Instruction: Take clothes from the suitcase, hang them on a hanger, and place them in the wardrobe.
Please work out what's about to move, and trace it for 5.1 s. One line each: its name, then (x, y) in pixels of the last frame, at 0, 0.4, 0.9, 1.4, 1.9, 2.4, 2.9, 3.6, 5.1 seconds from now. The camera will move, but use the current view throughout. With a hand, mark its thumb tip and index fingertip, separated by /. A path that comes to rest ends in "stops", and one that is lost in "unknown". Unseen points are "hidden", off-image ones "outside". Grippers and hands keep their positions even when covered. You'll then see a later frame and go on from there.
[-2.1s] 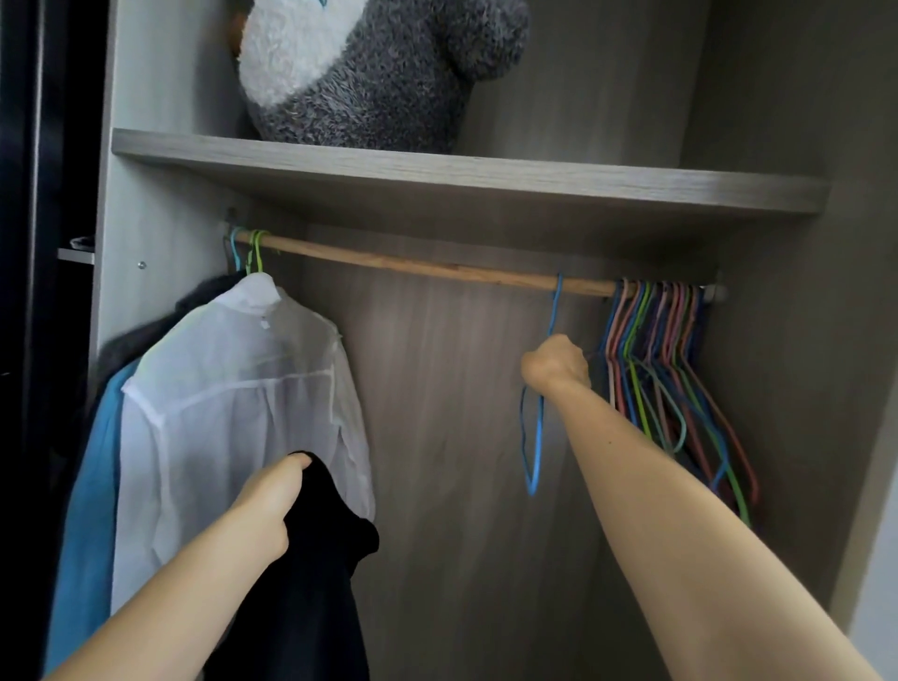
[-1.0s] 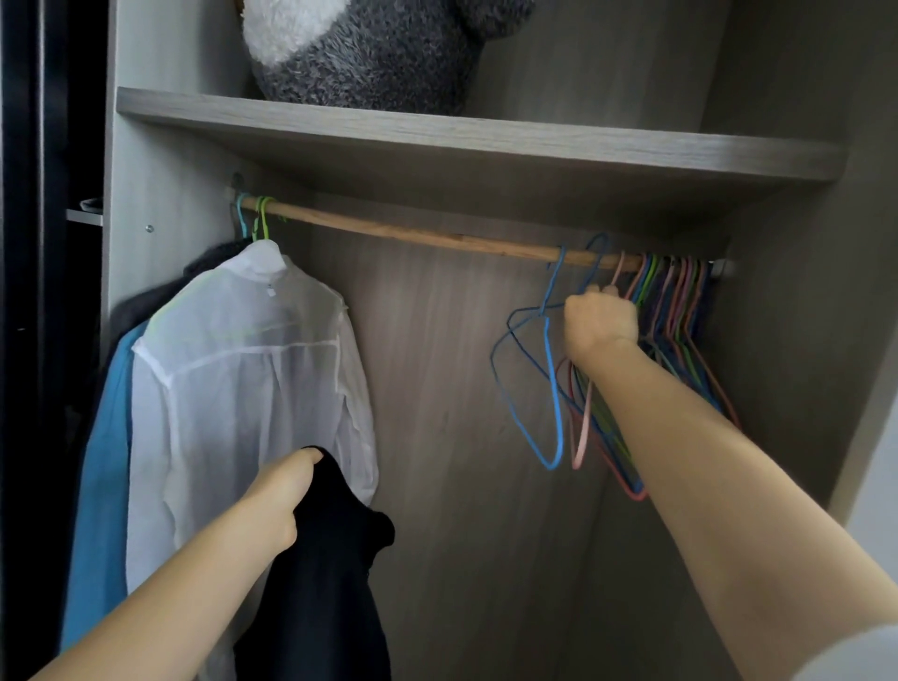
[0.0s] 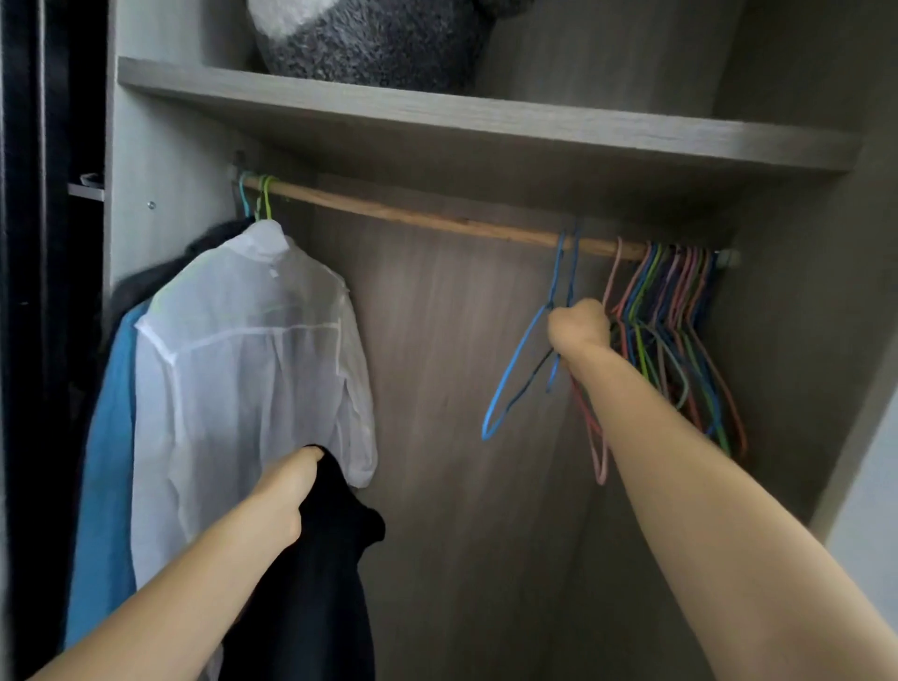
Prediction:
black sweater: (309, 583) (314, 631) outside outside outside outside outside outside outside
blue wire hanger: (561, 344) (516, 419) outside (232, 516) (117, 603) (237, 564) (191, 561) (136, 527) outside
left hand: (324, 454)/(323, 463) (320, 460)/(308, 478) (250, 563)/(228, 577) (156, 576)/(156, 591) outside outside (24, 555)/(49, 517) outside outside
right hand: (560, 312)/(562, 319) (484, 403)/(496, 416) (407, 594)/(421, 623) (315, 432)/(319, 490) (187, 554)/(226, 594) (231, 544)/(272, 548) (152, 519)/(221, 525) (273, 517)/(268, 484) (107, 535)/(150, 554)

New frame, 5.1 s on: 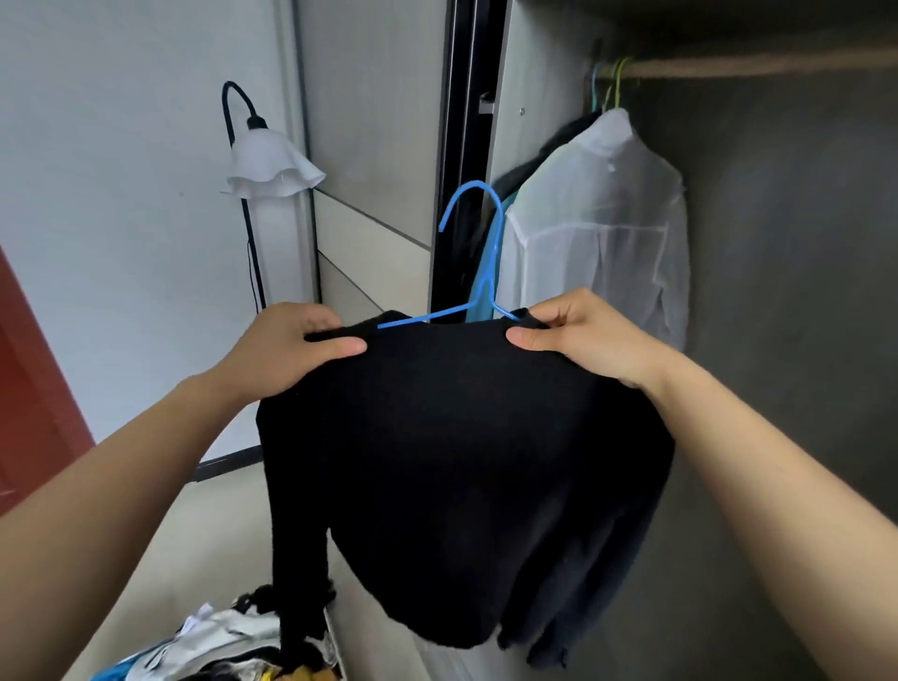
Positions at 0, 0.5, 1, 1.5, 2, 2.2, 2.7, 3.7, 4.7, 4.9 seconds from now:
black sweater: (449, 463) (524, 478) (654, 436) (661, 150) (607, 88) (595, 121) (588, 167) outside stops
blue wire hanger: (474, 312) (577, 344) (659, 332) (742, 95) (660, 80) (646, 103) (648, 118) (643, 135) hidden hidden
left hand: (364, 347)/(346, 349) (373, 377)/(405, 393) (564, 405)/(592, 379) (610, 206)/(624, 213) (554, 176)/(556, 136) (546, 178)/(552, 169) (535, 188)/(547, 201) (448, 414)/(444, 390) outside outside
right hand: (505, 333)/(524, 358) (598, 373)/(615, 390) (698, 371)/(697, 374) (681, 160)/(697, 159) (631, 115)/(637, 125) (619, 135)/(621, 153) (639, 131)/(630, 156) (518, 352)/(542, 330) outside outside

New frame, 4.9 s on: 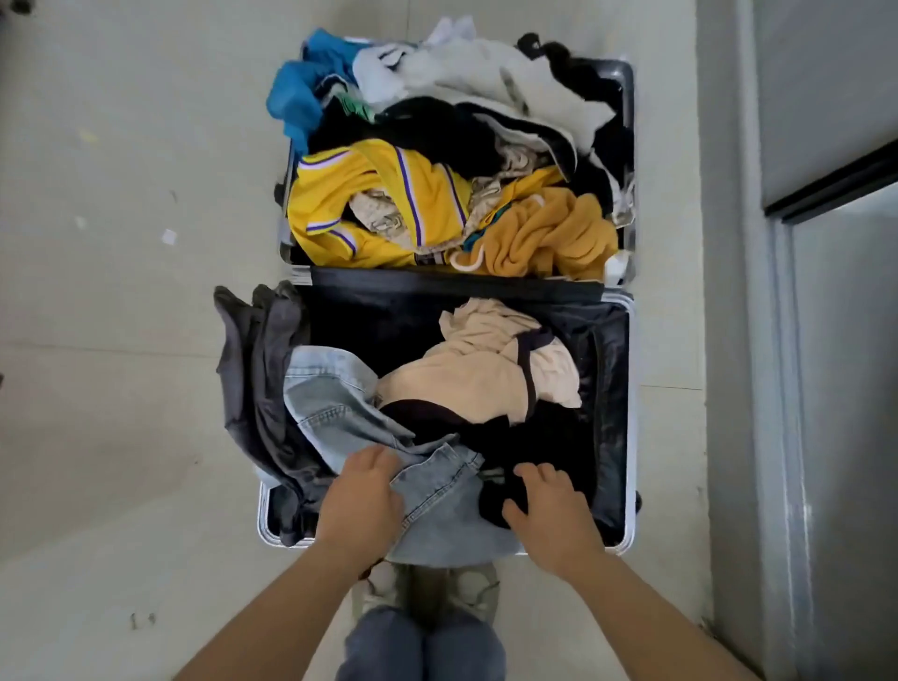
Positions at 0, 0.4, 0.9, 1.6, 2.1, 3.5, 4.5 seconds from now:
light blue denim vest: (400, 470) (388, 470) (416, 507) hidden hidden hidden hidden
left hand: (392, 485)/(398, 451) (392, 491)/(389, 473) (457, 513)/(448, 518) unknown
right hand: (506, 492)/(513, 462) (432, 516)/(435, 482) (533, 503)/(531, 474) unknown

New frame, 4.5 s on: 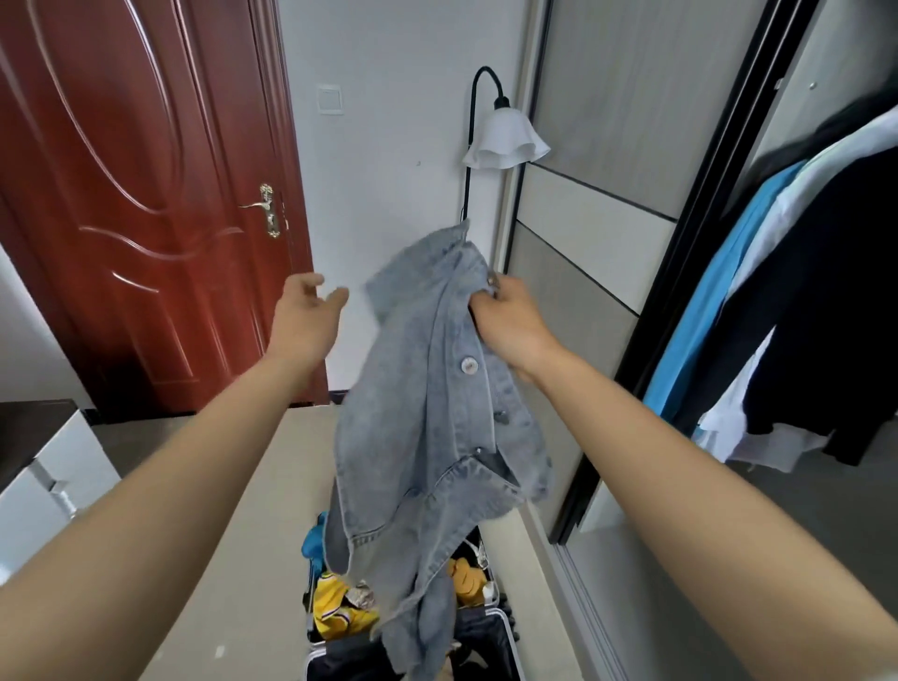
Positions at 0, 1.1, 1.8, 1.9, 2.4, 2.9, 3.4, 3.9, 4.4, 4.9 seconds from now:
blue wire hanger: hidden hidden hidden hidden outside outside outside outside outside (740, 422)
light blue denim vest: (428, 428) (626, 476) (728, 442) (752, 442) (791, 402) (868, 302) (884, 315) (801, 362) (689, 403) (675, 417)
left hand: (343, 285)/(330, 281) (561, 304)/(548, 329) (697, 438)/(674, 424) (692, 473)/(676, 450) (704, 310)/(702, 317) outside outside (866, 193)/(867, 178) (743, 255)/(742, 249) (697, 258)/(720, 250)
right hand: (478, 298)/(472, 319) (740, 328)/(763, 284) (776, 249)/(812, 260) (783, 233)/(827, 242) outside outside outside outside outside (753, 349)/(756, 384)

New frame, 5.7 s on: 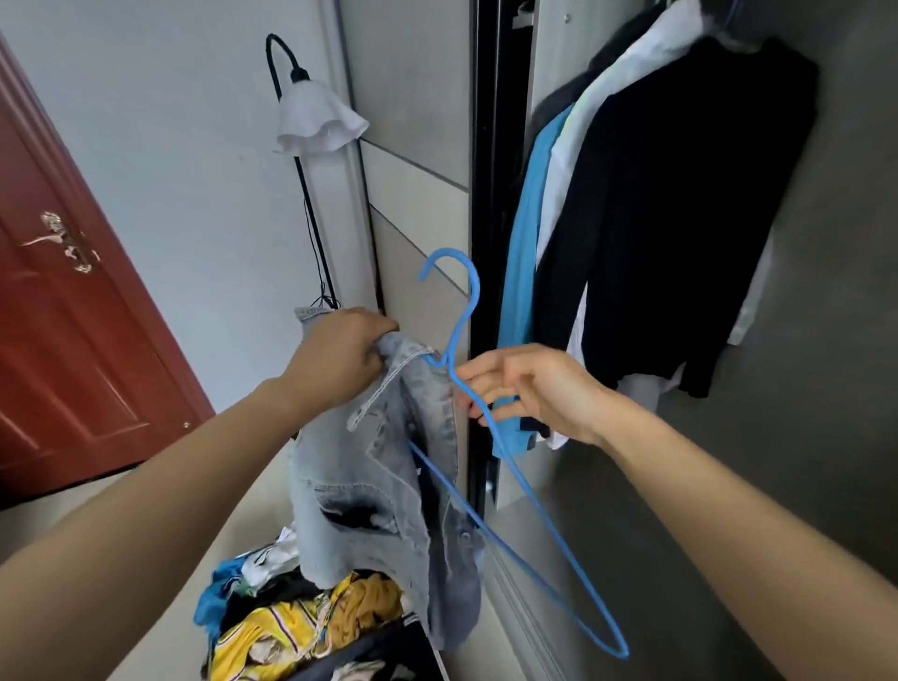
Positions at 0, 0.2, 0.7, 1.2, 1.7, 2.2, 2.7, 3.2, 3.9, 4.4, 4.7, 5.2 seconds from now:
blue wire hanger: (470, 456) (468, 446) (391, 445) (423, 378) (418, 343) (412, 305) (429, 243) (490, 265) (589, 363) (879, 119) outside outside
light blue denim vest: (386, 484) (392, 486) (397, 486) (368, 458) (391, 462) (392, 440) (418, 411) (452, 442) (567, 532) (725, 388) (745, 273) (722, 189)
left hand: (370, 353)/(373, 361) (376, 335)/(381, 339) (265, 367)/(276, 360) (298, 356)/(310, 340) (307, 315)/(321, 296) (297, 316)/(328, 303) (328, 279)/(358, 238) (405, 310)/(407, 288) (546, 402)/(546, 364) (618, 237)/(643, 231) (760, 159)/(720, 172) (668, 110)/(634, 132)
right hand: (491, 388)/(453, 388) (445, 491)/(481, 492) (452, 422)/(486, 419) (575, 374)/(556, 352) (503, 368)/(508, 359) (476, 342)/(489, 339) (462, 283)/(500, 282) (512, 288)/(558, 284) (559, 408)/(559, 406) (741, 180)/(779, 217) (767, 44)/(816, 56) (737, 22)/(769, 32)

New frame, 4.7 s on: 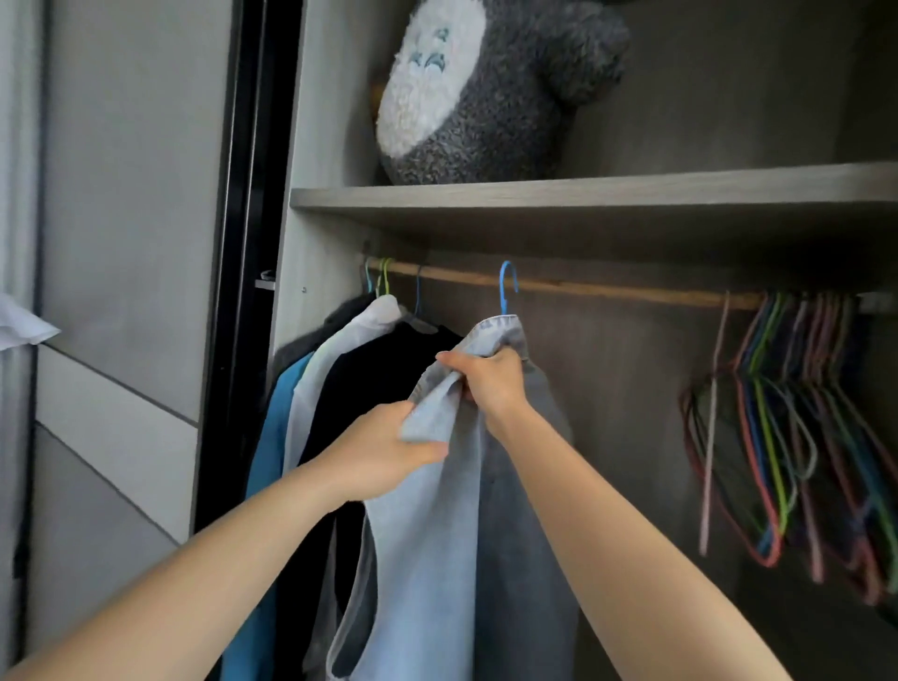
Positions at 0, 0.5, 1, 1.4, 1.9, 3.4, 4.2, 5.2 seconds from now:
blue wire hanger: (504, 312) (471, 290) (436, 300) (435, 302) (435, 302) hidden hidden hidden
light blue denim vest: (456, 520) (429, 439) (402, 430) (403, 441) (405, 466) stops
left hand: (447, 436)/(424, 446) (386, 375)/(363, 391) (342, 384)/(321, 411) (304, 404)/(315, 409) outside unknown
right hand: (436, 357)/(463, 369) (420, 322)/(438, 328) (381, 325)/(410, 329) (374, 397)/(396, 384) (230, 654)/(252, 622) unknown

